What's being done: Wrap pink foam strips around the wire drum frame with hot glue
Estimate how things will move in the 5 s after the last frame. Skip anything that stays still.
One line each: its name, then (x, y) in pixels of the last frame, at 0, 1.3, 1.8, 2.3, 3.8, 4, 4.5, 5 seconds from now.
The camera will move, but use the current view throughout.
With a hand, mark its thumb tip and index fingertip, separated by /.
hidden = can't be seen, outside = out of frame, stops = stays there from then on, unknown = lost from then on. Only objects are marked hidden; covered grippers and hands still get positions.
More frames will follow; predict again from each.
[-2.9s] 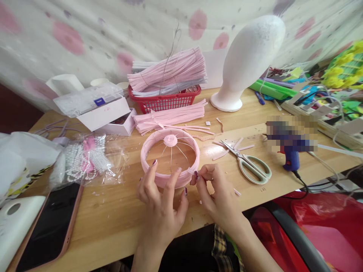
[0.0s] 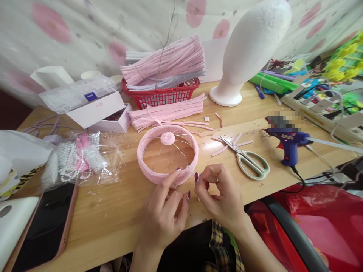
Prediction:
left hand: (181, 193)/(185, 196) (160, 205)/(159, 214) (161, 201)/(166, 204) (153, 225)/(162, 215) (244, 180)/(245, 184) (248, 193)/(244, 190) (232, 192)/(237, 203) (239, 196)/(246, 208)
right hand: (199, 177)/(202, 181) (201, 173)/(205, 174) (254, 153)/(251, 153) (274, 131)/(264, 130) (262, 162)/(237, 128) (268, 165)/(238, 130) (258, 176)/(232, 137) (253, 171)/(219, 147)

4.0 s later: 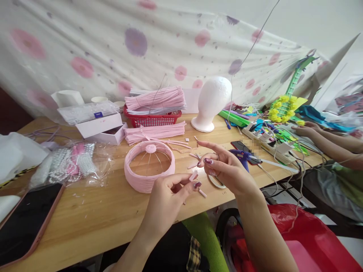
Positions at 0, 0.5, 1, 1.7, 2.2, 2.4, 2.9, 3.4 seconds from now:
left hand: (197, 179)/(199, 182) (188, 178)/(194, 190) (190, 179)/(197, 190) (166, 155)/(174, 158) (195, 168)/(199, 174) (193, 166)/(197, 171) (199, 168)/(201, 172) (173, 182)/(175, 188)
right hand: (204, 160)/(197, 143) (200, 166)/(193, 147) (197, 163)/(184, 152) (201, 154)/(195, 150) (225, 172)/(222, 165) (222, 171)/(223, 168) (200, 171)/(197, 178) (210, 136)/(206, 150)

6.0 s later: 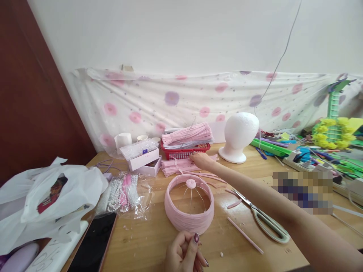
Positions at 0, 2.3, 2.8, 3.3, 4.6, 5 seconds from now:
tied bundle of pink foam strips: (183, 165) (192, 166) (189, 164) (188, 163) (186, 164) (185, 162)

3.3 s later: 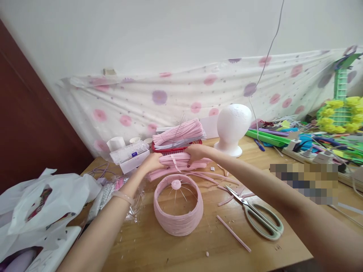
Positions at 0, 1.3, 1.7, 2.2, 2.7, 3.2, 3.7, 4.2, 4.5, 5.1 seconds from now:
tied bundle of pink foam strips: (177, 162) (175, 164) (175, 162) (174, 163) (178, 164) (181, 173) stops
long pink foam strip: hidden hidden hidden hidden hidden (167, 148) (173, 184) (182, 197) (190, 214) (169, 222)
long pink foam strip: hidden hidden hidden hidden (189, 144) (196, 121) (191, 156) (213, 221) (225, 230) (236, 230)
left hand: (167, 164)/(166, 159) (163, 163)/(160, 159) (162, 161)/(158, 159) (162, 161)/(158, 157) (162, 161)/(160, 157) (169, 149)/(168, 147) (149, 162)/(148, 159) (170, 184)/(171, 177) (172, 181)/(174, 176) (170, 192)/(180, 201)

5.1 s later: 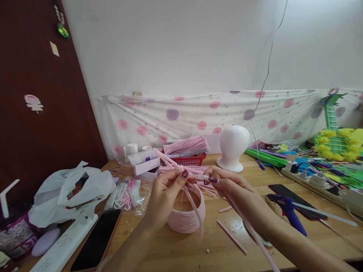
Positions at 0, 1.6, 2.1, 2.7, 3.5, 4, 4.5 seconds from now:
pink-wrapped wire drum frame: (186, 210) (186, 210) (186, 210) (186, 210) (183, 204) (181, 202) (175, 208)
long pink foam strip: (186, 190) (203, 223) (193, 249) (176, 236) (177, 248) (178, 245) (163, 239)
left hand: (189, 171)/(193, 182) (213, 209)/(204, 208) (183, 231)/(187, 230) (181, 218)/(183, 211) (180, 221)/(185, 215) (180, 222)/(185, 213) (160, 223)/(160, 214)
right hand: (210, 182)/(211, 187) (357, 260)/outside unknown

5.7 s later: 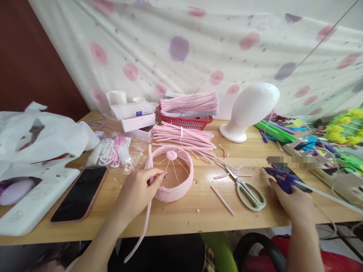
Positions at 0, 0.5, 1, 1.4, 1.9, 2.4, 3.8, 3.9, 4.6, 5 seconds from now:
blue hot glue gun: hidden (284, 178) (269, 211) (192, 209) (186, 207) (186, 207) (208, 209) (209, 208) (208, 206) (208, 204)
long pink foam strip: (150, 204) (152, 207) (146, 224) (138, 226) (138, 233) (138, 233) (140, 238) stops
left hand: (162, 175)/(163, 181) (162, 174)/(162, 182) (150, 194)/(153, 197) (145, 202)/(139, 227) (143, 204)/(137, 229) stops

